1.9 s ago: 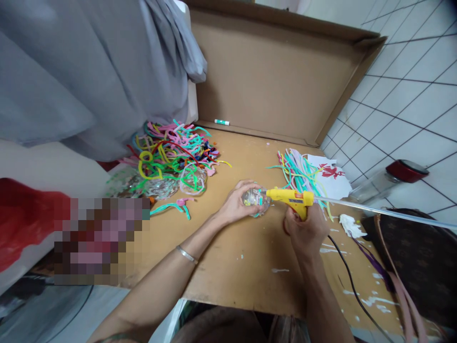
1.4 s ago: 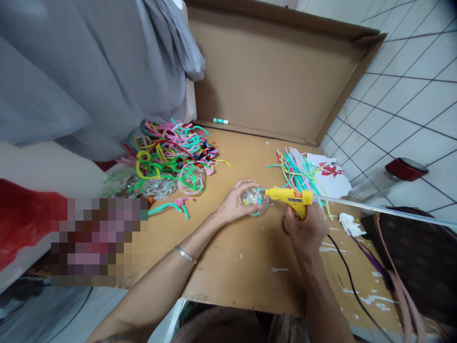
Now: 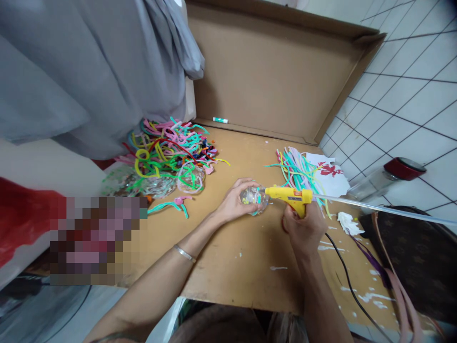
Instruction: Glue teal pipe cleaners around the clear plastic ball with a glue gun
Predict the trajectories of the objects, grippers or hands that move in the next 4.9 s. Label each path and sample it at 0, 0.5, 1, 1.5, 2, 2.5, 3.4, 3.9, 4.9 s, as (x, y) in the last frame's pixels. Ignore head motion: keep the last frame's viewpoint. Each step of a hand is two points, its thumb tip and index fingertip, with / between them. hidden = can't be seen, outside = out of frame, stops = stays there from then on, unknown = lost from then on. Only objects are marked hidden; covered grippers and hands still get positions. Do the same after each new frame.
yellow glue gun: (293, 197) (294, 198) (295, 197) (299, 205) (298, 218) (300, 220) (303, 223) stops
right hand: (293, 204)/(298, 209) (294, 207)/(299, 211) (292, 206)/(299, 210) (296, 210)/(302, 219) (299, 223)/(304, 230) (291, 208)/(280, 206) (307, 187)/(306, 185) (296, 182)/(295, 183) (367, 181)/(374, 157)

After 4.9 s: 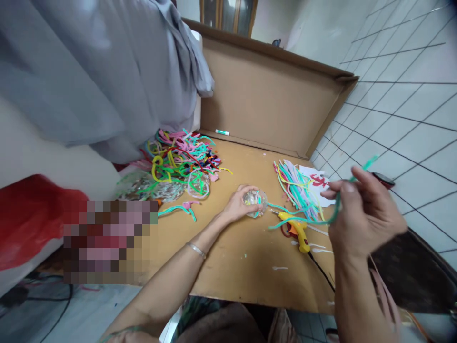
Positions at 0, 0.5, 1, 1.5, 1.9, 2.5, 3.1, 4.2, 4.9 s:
teal pipe cleaner: (336, 212) (336, 211) (298, 249) (292, 249) (289, 248) (301, 248) (308, 254) (309, 258) (308, 261)
right hand: (347, 185)/(350, 169) (291, 200)/(285, 196) (269, 212)/(264, 204) (269, 214)/(265, 204) (268, 213)/(262, 205) (268, 211)/(260, 209) stops

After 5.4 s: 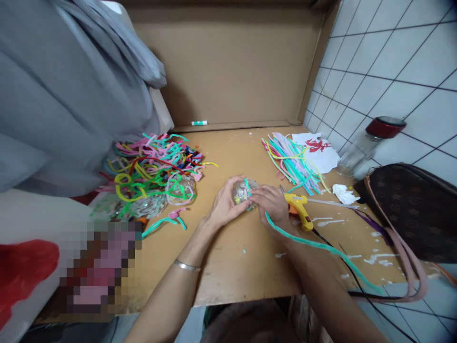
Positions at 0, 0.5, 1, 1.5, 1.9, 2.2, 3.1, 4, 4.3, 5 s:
teal pipe cleaner: (314, 244) (318, 237) (319, 240) (285, 263) (297, 257) (301, 258) (291, 265) (305, 252) (306, 249) (312, 227)
right hand: (257, 199)/(249, 200) (258, 198)/(249, 199) (259, 198)/(249, 199) (254, 199)/(250, 189) (252, 198)/(255, 181) (254, 198)/(256, 178) (252, 196)/(251, 177) (253, 196)/(254, 177) (253, 197)/(256, 177) (255, 193)/(252, 191)

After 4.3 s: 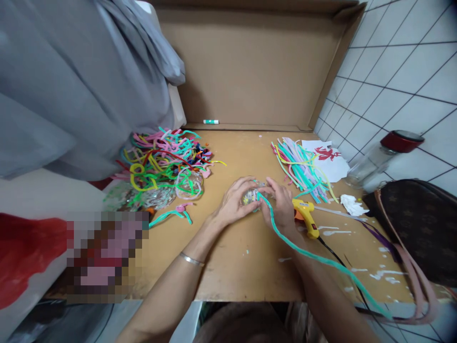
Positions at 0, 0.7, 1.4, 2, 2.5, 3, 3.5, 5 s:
teal pipe cleaner: (313, 256) (320, 234) (318, 237) (307, 245) (313, 244) (283, 265) (318, 254) (306, 259)
right hand: (261, 198)/(266, 179) (264, 195)/(260, 193) (264, 195)/(260, 195) (260, 199)/(259, 197) (264, 200)/(256, 199) (261, 200)/(257, 200) (265, 202)/(261, 200) (266, 203)/(261, 198)

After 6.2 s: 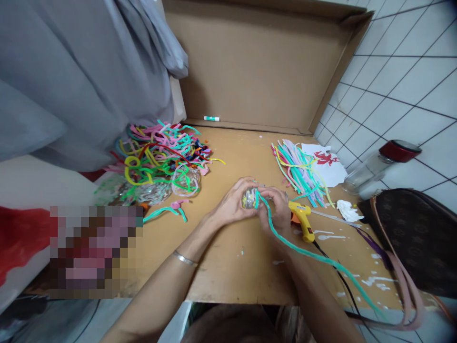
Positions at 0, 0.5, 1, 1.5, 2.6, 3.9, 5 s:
clear plastic ball: (251, 199) (251, 198) (251, 198) (252, 198) (249, 193) (250, 192) (247, 190)
teal pipe cleaner: (308, 253) (314, 255) (309, 253) (319, 249) (307, 238) (274, 268) (274, 262)
left hand: (259, 211)/(259, 188) (259, 210)/(258, 188) (261, 211)/(259, 188) (261, 212)/(259, 187) (258, 204)/(250, 183) (256, 203)/(253, 183) (254, 201)/(248, 180)
right hand: (263, 203)/(261, 197) (262, 203)/(259, 200) (264, 201)/(259, 201) (265, 201)/(259, 201) (263, 201)/(262, 195) (271, 204)/(262, 201) (277, 218)/(280, 230)

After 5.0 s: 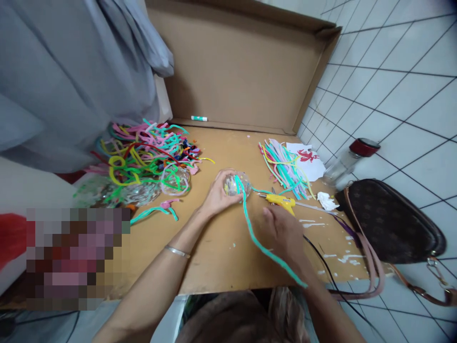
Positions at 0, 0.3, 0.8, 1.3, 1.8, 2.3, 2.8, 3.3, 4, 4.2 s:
yellow glue gun: (285, 203) (284, 202) (290, 186) (273, 183) stops
teal pipe cleaner: (263, 250) (272, 228) (274, 227) (276, 220) (288, 218) (285, 215) (283, 217) (284, 219) (280, 221) (281, 223)
right hand: (265, 209)/(268, 221) (275, 206)/(289, 209) (282, 192)/(295, 190) (269, 189)/(279, 188) stops

